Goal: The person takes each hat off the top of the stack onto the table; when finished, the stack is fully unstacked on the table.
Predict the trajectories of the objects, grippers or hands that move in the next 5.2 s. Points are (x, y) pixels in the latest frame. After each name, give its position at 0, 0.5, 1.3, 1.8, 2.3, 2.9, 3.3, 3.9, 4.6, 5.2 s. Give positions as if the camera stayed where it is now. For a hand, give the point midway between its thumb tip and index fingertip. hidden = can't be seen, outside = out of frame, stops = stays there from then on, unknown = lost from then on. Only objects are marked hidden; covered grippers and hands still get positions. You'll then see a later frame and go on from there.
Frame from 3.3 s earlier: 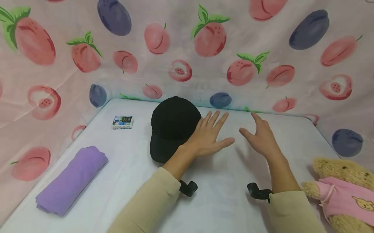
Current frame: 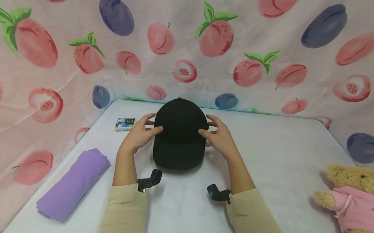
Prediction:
plain black baseball cap: (181, 133) (180, 133) (182, 132) (183, 130) (186, 128) (193, 125) (199, 123) (206, 122) (215, 121) (220, 122)
left hand: (159, 120) (161, 124) (163, 123) (164, 120) (168, 118) (172, 114) (176, 113) (182, 111) (192, 111) (197, 113)
right hand: (204, 122) (202, 124) (202, 124) (205, 121) (210, 119) (216, 116) (222, 114) (228, 113) (238, 114) (242, 115)

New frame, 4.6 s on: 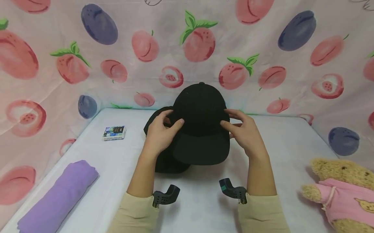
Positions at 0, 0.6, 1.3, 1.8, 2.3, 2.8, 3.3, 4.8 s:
plain black baseball cap: (200, 124) (206, 124) (210, 125) (217, 126) (222, 127) (226, 127) (231, 127) (242, 131)
left hand: (179, 115) (185, 117) (190, 116) (197, 118) (202, 120) (206, 120) (211, 119) (224, 125)
right hand: (224, 116) (228, 116) (233, 118) (239, 119) (243, 120) (248, 119) (251, 121) (262, 125)

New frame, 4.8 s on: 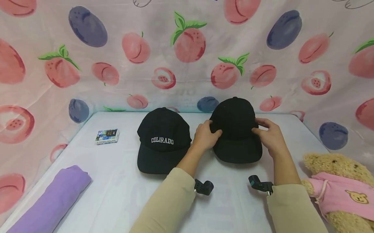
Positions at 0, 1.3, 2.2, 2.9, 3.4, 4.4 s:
plain black baseball cap: (236, 130) (243, 131) (252, 134) (251, 133) (250, 133) (254, 132)
left hand: (217, 125) (225, 132) (236, 138) (235, 139) (235, 138) (237, 140)
right hand: (254, 123) (261, 123) (272, 126) (272, 128) (268, 133) (266, 133)

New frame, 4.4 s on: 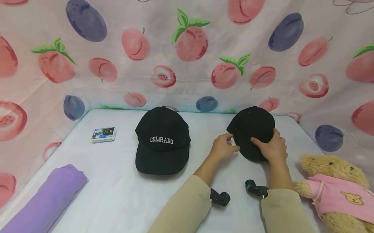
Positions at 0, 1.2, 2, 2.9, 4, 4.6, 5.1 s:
plain black baseball cap: (252, 133) (265, 130) (271, 128) (275, 126) (278, 124) (283, 124) (284, 125)
left hand: (236, 141) (226, 140) (224, 148) (219, 152) (177, 136) (151, 129) (140, 130)
right hand: (265, 134) (275, 130) (280, 129) (286, 128) (287, 126) (292, 126) (294, 126)

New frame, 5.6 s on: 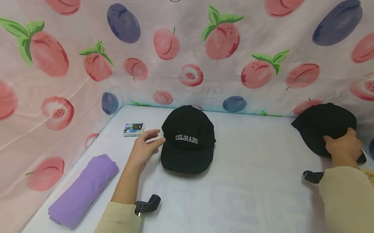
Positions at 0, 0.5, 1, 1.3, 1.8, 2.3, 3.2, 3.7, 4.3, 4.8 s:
left hand: (163, 134) (166, 139) (168, 143) stops
right hand: (340, 134) (341, 135) (341, 134) (340, 131) (332, 119) (325, 116) (295, 117) (285, 118) (271, 118) (249, 122)

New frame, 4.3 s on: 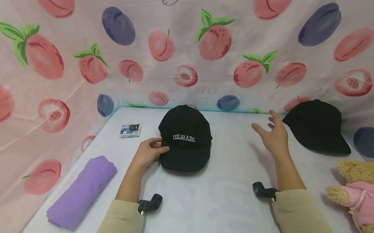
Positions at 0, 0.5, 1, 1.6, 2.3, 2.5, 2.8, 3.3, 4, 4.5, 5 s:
black COLORADO baseball cap: (185, 138) (185, 138) (185, 138) (185, 138) (185, 139) (184, 139) (185, 138) (185, 136) (190, 129) (194, 125) (200, 123)
left hand: (166, 143) (166, 143) (167, 143) (167, 144) (166, 144) (166, 144) (167, 143) (167, 141) (170, 133) (174, 130) (179, 128)
right hand: (263, 115) (242, 120) (229, 122) (213, 132) (204, 140) (205, 139) (205, 139) (206, 136) (213, 128) (219, 124) (224, 123)

